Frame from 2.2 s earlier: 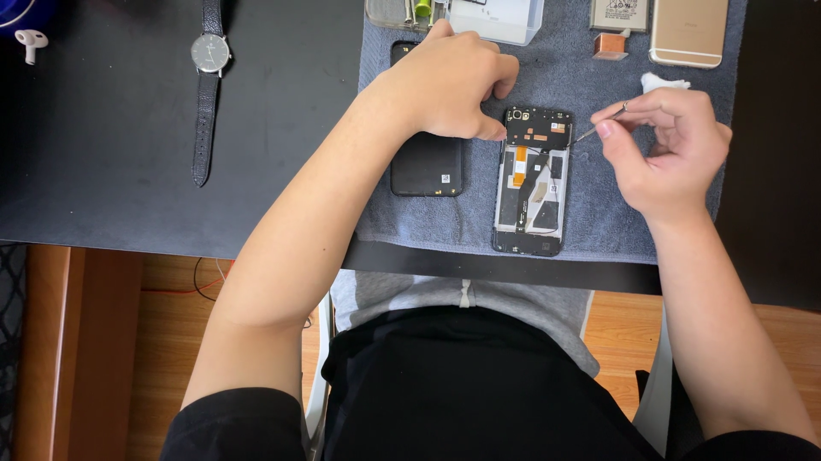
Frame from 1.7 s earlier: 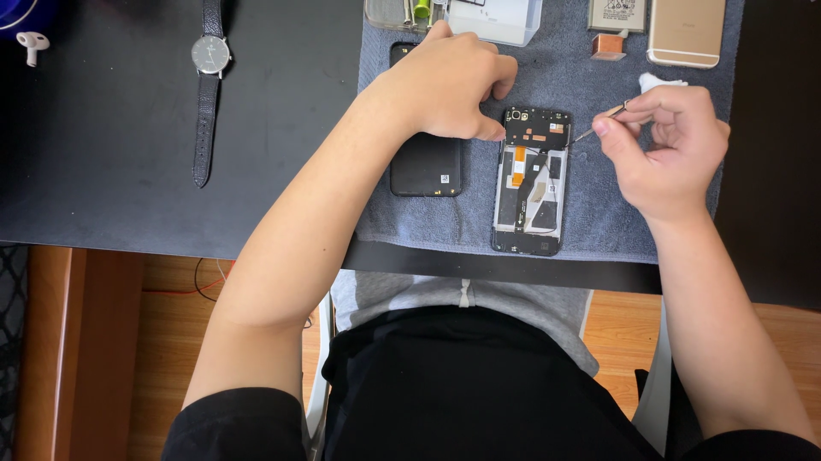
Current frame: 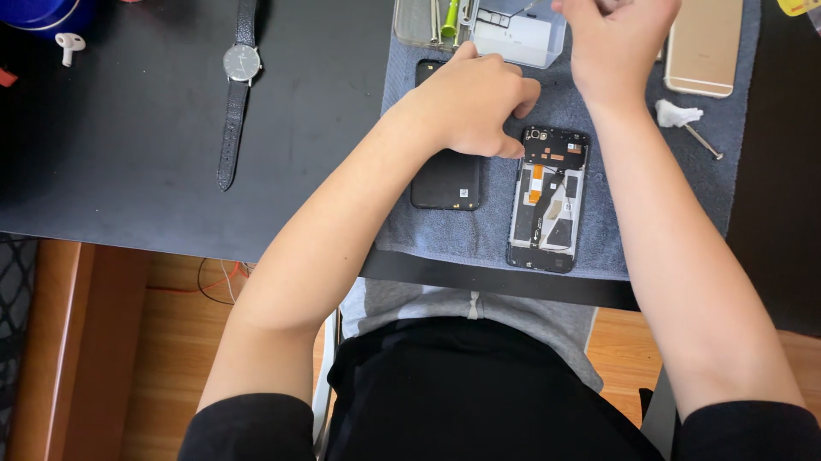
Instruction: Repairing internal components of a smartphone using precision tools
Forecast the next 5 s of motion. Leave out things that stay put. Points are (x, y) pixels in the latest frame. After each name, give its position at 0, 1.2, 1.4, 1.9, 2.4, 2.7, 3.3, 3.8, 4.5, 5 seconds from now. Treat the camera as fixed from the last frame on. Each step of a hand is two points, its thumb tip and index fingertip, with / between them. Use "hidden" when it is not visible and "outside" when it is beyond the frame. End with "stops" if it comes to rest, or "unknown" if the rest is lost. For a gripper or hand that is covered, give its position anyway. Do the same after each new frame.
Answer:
silver precision screwdriver: hidden (564, 13) (611, 60) (631, 114) (642, 104) (643, 97) (657, 91) (649, 93) (659, 92) (655, 100)
left hand: (518, 152)/(509, 118) (520, 153)/(510, 117) (520, 153)/(511, 117) (535, 155)/(525, 123) (583, 138)/(568, 121) (584, 112)/(571, 111) unknown
right hand: outside/(581, 9) outside (645, 27)/(677, 43) (668, 94)/(699, 104) (677, 86)/(708, 95) (681, 82)/(714, 91) (701, 77)/(730, 88) (687, 80)/(718, 90) (702, 78)/(732, 89) (696, 86)/(729, 93)

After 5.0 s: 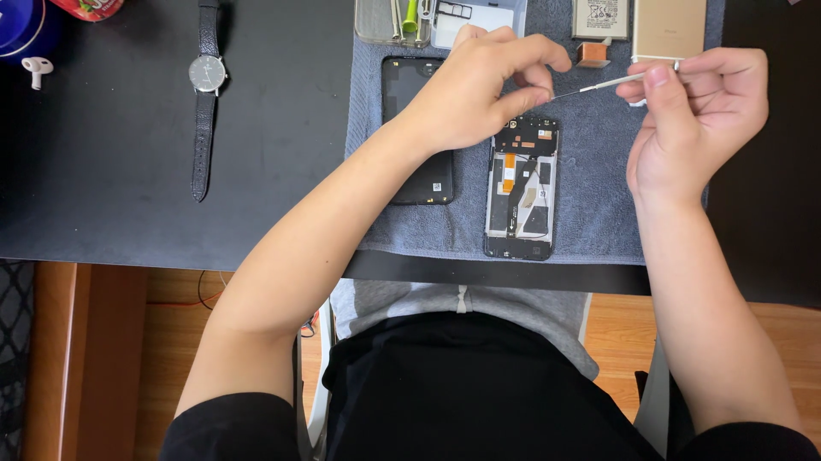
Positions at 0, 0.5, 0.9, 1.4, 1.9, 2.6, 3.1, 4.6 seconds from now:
silver precision screwdriver: (616, 81) (615, 81) (617, 80) (617, 79) (588, 120) (582, 123) (584, 125) (612, 91)
left hand: (549, 95)/(564, 73) (554, 98)/(568, 73) (553, 100)/(568, 70) (541, 110)/(562, 72) (487, 107)/(490, 112) (486, 108)/(490, 115) (486, 109)/(490, 117) (536, 109)/(535, 112)
right hand: (654, 63)/(687, 68) (653, 61)/(688, 67) (656, 60)/(690, 67) (659, 60)/(692, 66) (597, 105)/(618, 103) (590, 109)/(610, 107) (592, 107)/(612, 107) (648, 72)/(680, 70)

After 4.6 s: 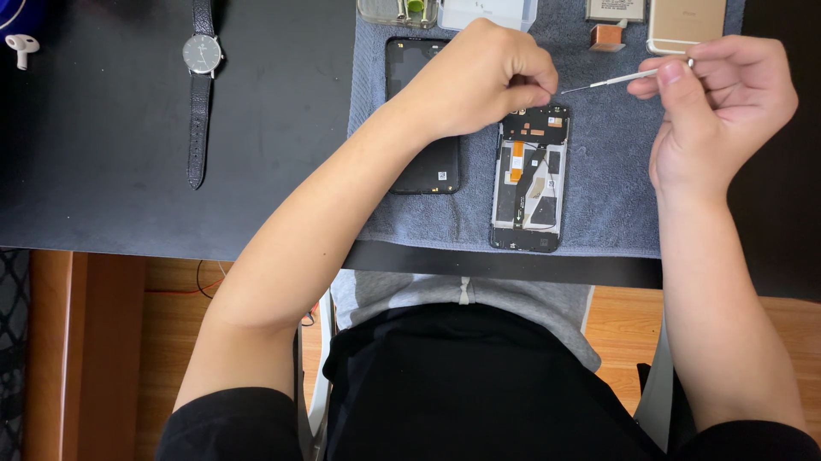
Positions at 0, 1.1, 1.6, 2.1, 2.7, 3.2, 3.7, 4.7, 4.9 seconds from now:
silver precision screwdriver: (626, 78) (621, 83) (621, 81) (613, 96) (592, 106) (576, 110) (568, 114) stops
left hand: (546, 96)/(546, 99) (556, 98)/(567, 90) (556, 102)/(567, 94) (548, 119)/(569, 103) (534, 126)/(574, 103) (532, 129)/(568, 116) (531, 128)/(562, 116) (506, 136)/(508, 103) (511, 140)/(509, 103)
right hand: (666, 57)/(700, 55) (661, 59)/(692, 63) (660, 57)/(693, 63) (640, 69)/(682, 78) (607, 88)/(644, 87) (588, 95)/(616, 91) (578, 98)/(603, 92) (571, 107)/(596, 92) (573, 107)/(596, 93)

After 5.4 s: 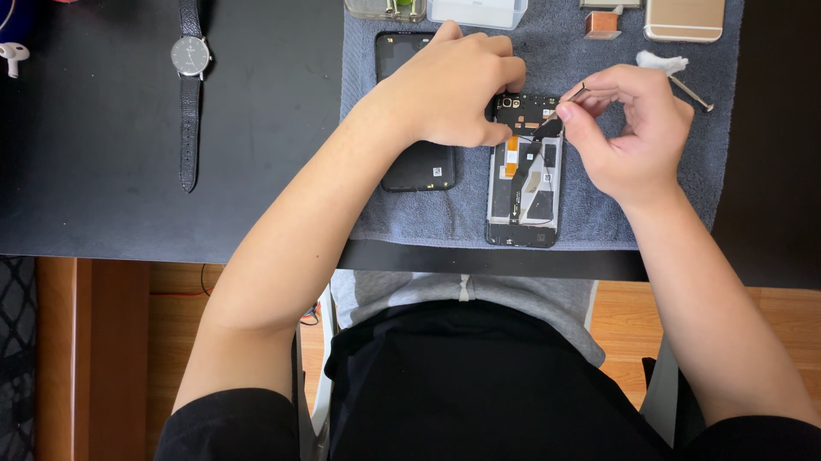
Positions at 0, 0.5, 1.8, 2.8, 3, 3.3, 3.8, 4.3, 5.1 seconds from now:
silver precision screwdriver: (559, 108) (561, 107) (562, 108) (561, 106) (562, 107) (561, 106) (560, 108) (598, 90) (671, 68)
opened black smartphone: (525, 170) (525, 170) (525, 170) (525, 170) (525, 170) (525, 170) (525, 170) (525, 170) (543, 165)
left hand: (508, 135)/(503, 98) (507, 136)/(503, 98) (506, 134)/(503, 99) (507, 134)/(503, 99) (508, 135)/(504, 99) (507, 134)/(504, 99) (507, 135)/(504, 98) (517, 141)/(517, 92) (512, 195)/(547, 112)
right hand: (564, 99)/(590, 85) (569, 100)/(591, 85) (570, 102)/(590, 87) (567, 100)/(590, 88) (566, 101)/(591, 87) (567, 101)/(590, 88) (567, 101)/(589, 91) (600, 80)/(639, 66) (688, 47)/(745, 34)

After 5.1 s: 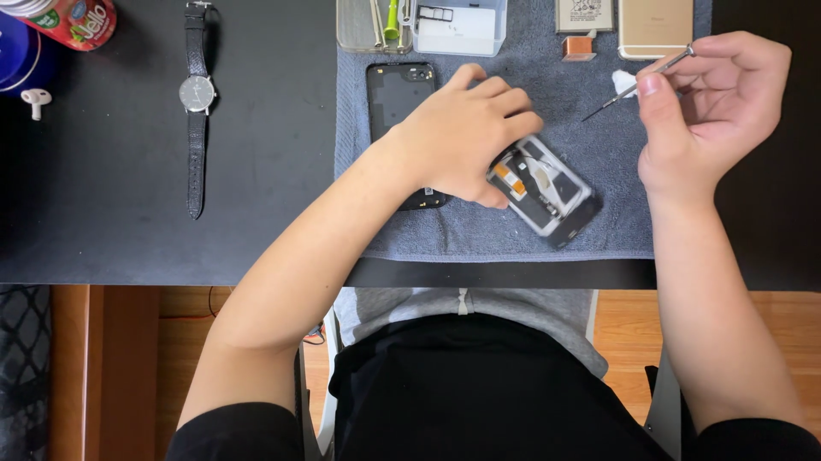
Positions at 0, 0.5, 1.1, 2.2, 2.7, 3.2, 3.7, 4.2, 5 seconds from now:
silver precision screwdriver: (638, 85) (589, 38) outside outside (651, 122) (637, 125) (635, 126) (639, 125) (643, 123)
left hand: (501, 208)/(529, 129) (521, 207)/(496, 133) (513, 200)/(498, 133) (506, 209)/(503, 132) (503, 212)/(506, 134) stops
right hand: (650, 66)/(700, 52) (582, 24)/(620, 16) outside outside (673, 102)/(705, 95) (655, 108)/(683, 100) (655, 108)/(679, 101) (657, 106)/(682, 100) (662, 105)/(687, 97)

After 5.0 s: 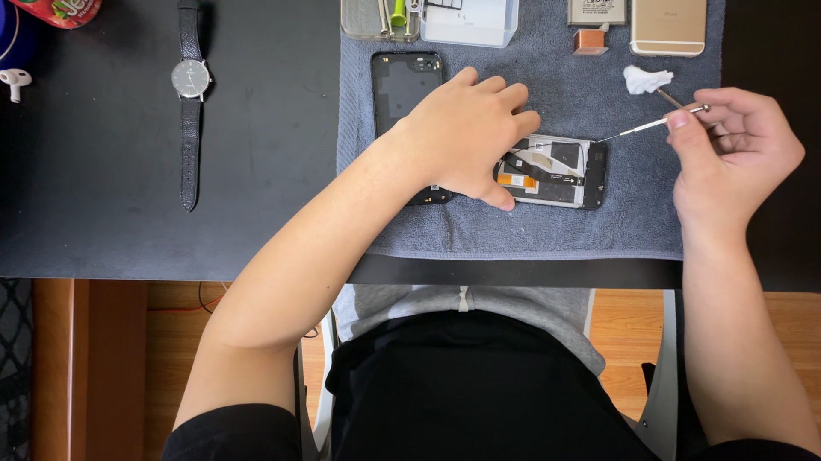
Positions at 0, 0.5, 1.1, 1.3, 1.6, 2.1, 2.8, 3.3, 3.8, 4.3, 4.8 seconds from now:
silver precision screwdriver: (653, 123) (649, 124) (646, 119) (633, 116) stops
right hand: (674, 105)/(699, 97) (671, 105)/(695, 96) (657, 108)/(699, 93) (642, 106)/(667, 88) (638, 105)/(659, 90) (634, 105)/(665, 97) stops

